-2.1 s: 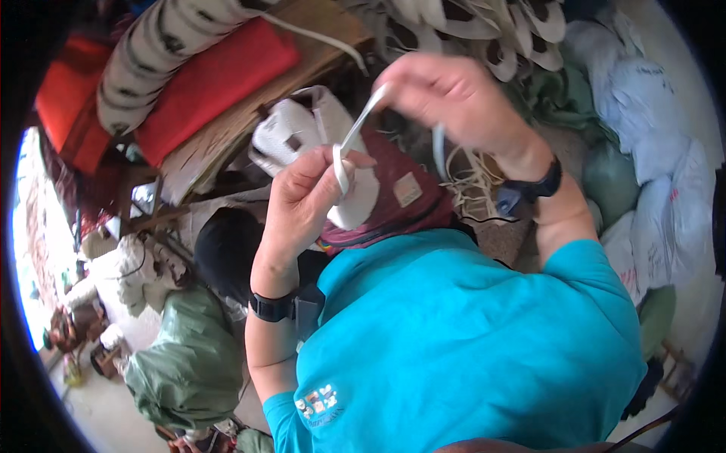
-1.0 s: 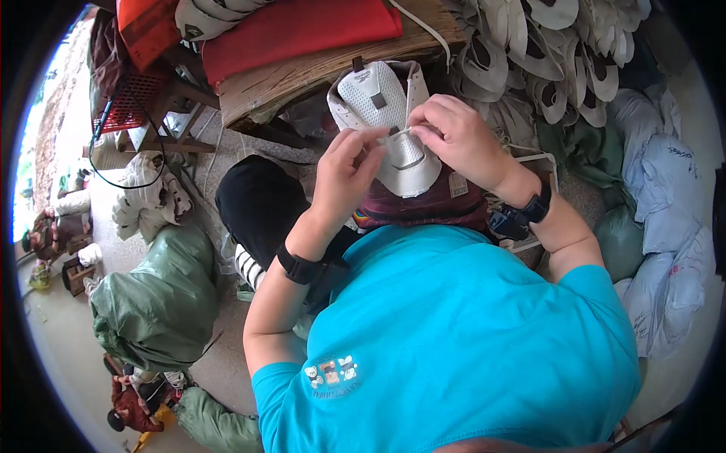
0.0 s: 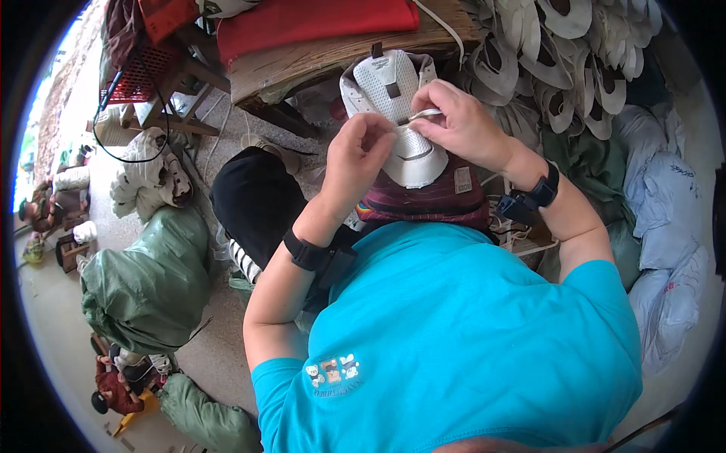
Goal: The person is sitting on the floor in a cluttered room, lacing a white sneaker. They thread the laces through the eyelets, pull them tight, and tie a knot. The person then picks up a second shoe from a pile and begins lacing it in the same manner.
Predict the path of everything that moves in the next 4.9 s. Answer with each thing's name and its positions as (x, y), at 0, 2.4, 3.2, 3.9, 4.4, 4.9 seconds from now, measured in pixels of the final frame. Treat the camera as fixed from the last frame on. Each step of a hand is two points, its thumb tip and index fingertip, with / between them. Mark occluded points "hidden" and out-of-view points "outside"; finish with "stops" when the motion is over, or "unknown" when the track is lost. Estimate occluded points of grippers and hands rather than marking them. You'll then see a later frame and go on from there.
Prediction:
white flat shoelace: (415, 117) (434, 118) (436, 124) (427, 122) (416, 117) (411, 117)
left hand: (392, 140)/(388, 126) (385, 127)/(387, 151) (366, 134)/(369, 113) (380, 105)/(375, 111) (366, 95)/(373, 103) (398, 93)/(408, 90)
right hand: (418, 119)/(423, 110) (584, 168)/(582, 168) (533, 124)/(521, 117) (533, 123)/(536, 125) (504, 122)/(503, 123) (426, 116)/(433, 117)

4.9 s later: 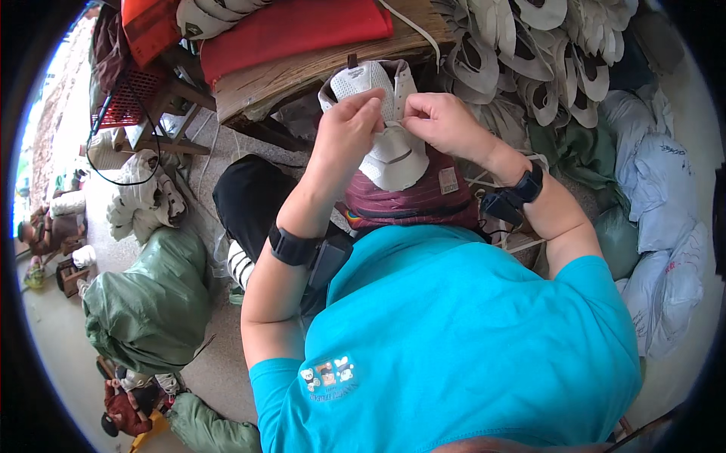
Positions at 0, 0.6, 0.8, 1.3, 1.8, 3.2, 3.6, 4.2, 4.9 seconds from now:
white sneaker upper: (381, 122) (384, 122) (385, 122) (385, 125) (379, 127) (366, 119) (366, 119) (376, 128) (381, 123)
white flat shoelace: (391, 123) (403, 126) (404, 128) (401, 128) (366, 141) (374, 131) (401, 39) (351, 79) (338, 96)
left hand: (376, 101)/(386, 97) (394, 119)/(395, 112) (391, 115)/(396, 109) (394, 118)/(394, 112) (375, 83)/(374, 83) (339, 77)/(357, 68) (399, 114)/(426, 137) (313, 46)/(346, 65) (204, 6)/(262, 30)
right hand: (407, 121)/(414, 121) (417, 124)/(409, 103) (419, 124)/(409, 103) (416, 123)/(413, 107) (407, 113)/(409, 102) (372, 30)/(351, 42) unknown

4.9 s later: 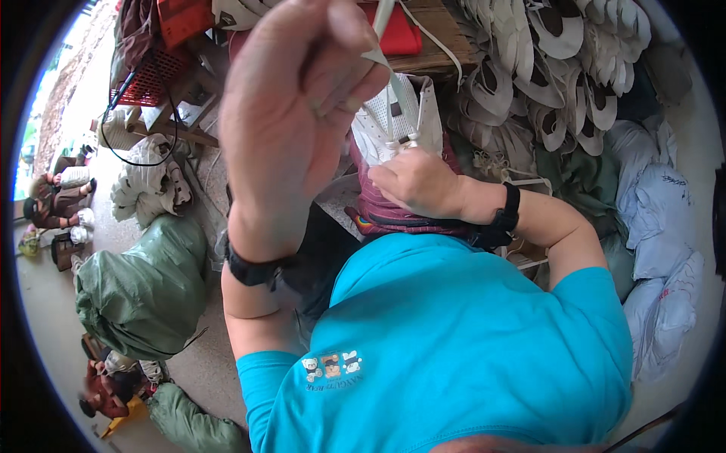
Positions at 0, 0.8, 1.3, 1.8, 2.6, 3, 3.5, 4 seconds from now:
white flat shoelace: (399, 102) (345, 94) (397, 129) (402, 130) (397, 136) (396, 138) (400, 135) (395, 128)
left hand: outside/(345, 31) (215, 59)/(263, 44) (173, 159)/(177, 162) (147, 181)/(150, 171) (372, 139)/(381, 152) (376, 141)/(381, 155) (371, 141)/(371, 124) (379, 110)/(376, 118)
right hand: (385, 181)/(388, 176) (368, 92)/(356, 104) (532, 50)/(520, 41) (582, 119)/(578, 115) (426, 123)/(429, 120) (431, 124)/(427, 115) (431, 126)/(425, 109) (405, 107)/(415, 113)

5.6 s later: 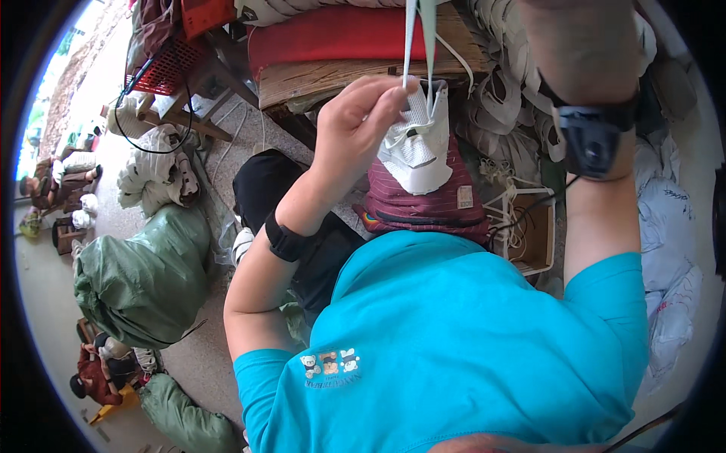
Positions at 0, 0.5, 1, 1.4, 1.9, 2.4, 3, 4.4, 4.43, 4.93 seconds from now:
white flat shoelace: (417, 74) (404, 113) (403, 123) (403, 125) (410, 125) (402, 128) (408, 127) (417, 124) (418, 124) (409, 126)
left hand: (398, 93)/(405, 88) (369, 37)/(397, 31) (175, 137)/(180, 136) (315, 112)/(332, 114) (370, 135)/(383, 146) (366, 127)/(378, 136) (375, 131)/(385, 147) (403, 106)/(397, 110) (411, 101)/(404, 104) (367, 84)/(379, 82)

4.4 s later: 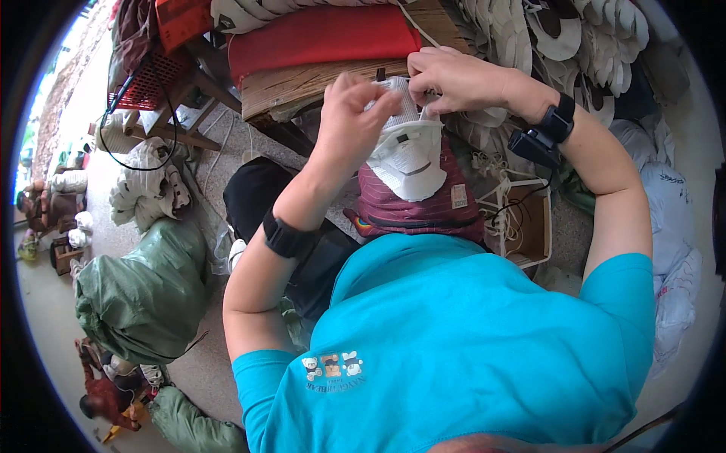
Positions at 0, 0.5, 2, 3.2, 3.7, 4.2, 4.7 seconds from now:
white flat shoelace: (406, 125) (397, 128) (387, 120) (397, 132) (399, 130) (400, 132) (411, 104)
left hand: (397, 102)/(391, 106) (351, 87)/(363, 84) (381, 119)/(372, 113) (380, 121)/(373, 117) (383, 116)/(381, 107) (386, 115)/(383, 110) (384, 120)/(376, 116)
right hand: (431, 112)/(429, 102) (397, 84)/(396, 90) (399, 110)/(394, 99) (387, 211)/(387, 204) (416, 107)/(418, 101) (412, 113)/(413, 107) (441, 59)/(442, 60)

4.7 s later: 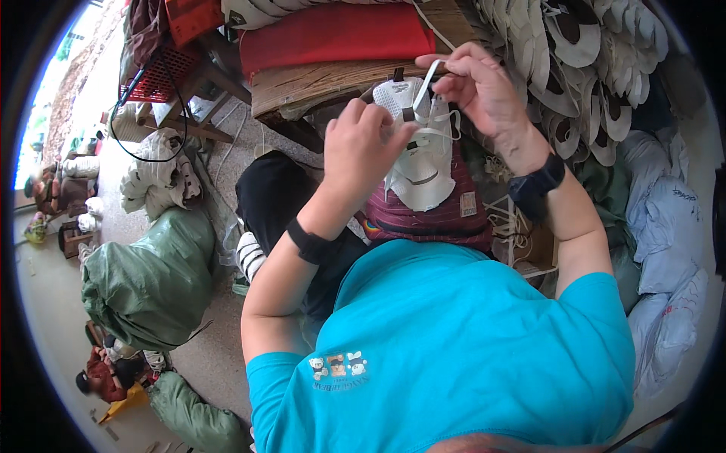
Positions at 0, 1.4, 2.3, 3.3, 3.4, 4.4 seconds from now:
white flat shoelace: (421, 108) (406, 125) (407, 129) (403, 130) (385, 127) (410, 134)
left hand: (393, 123)/(385, 118) (394, 155)/(394, 149) (385, 144)/(379, 131) (365, 139)/(363, 127) (334, 128)/(335, 125) (374, 129)/(365, 128)
right hand: (453, 62)/(454, 63) (417, 105)/(422, 100) (419, 98)/(421, 96) (443, 124)/(443, 120) (445, 126)/(444, 120) (435, 114)/(438, 115)

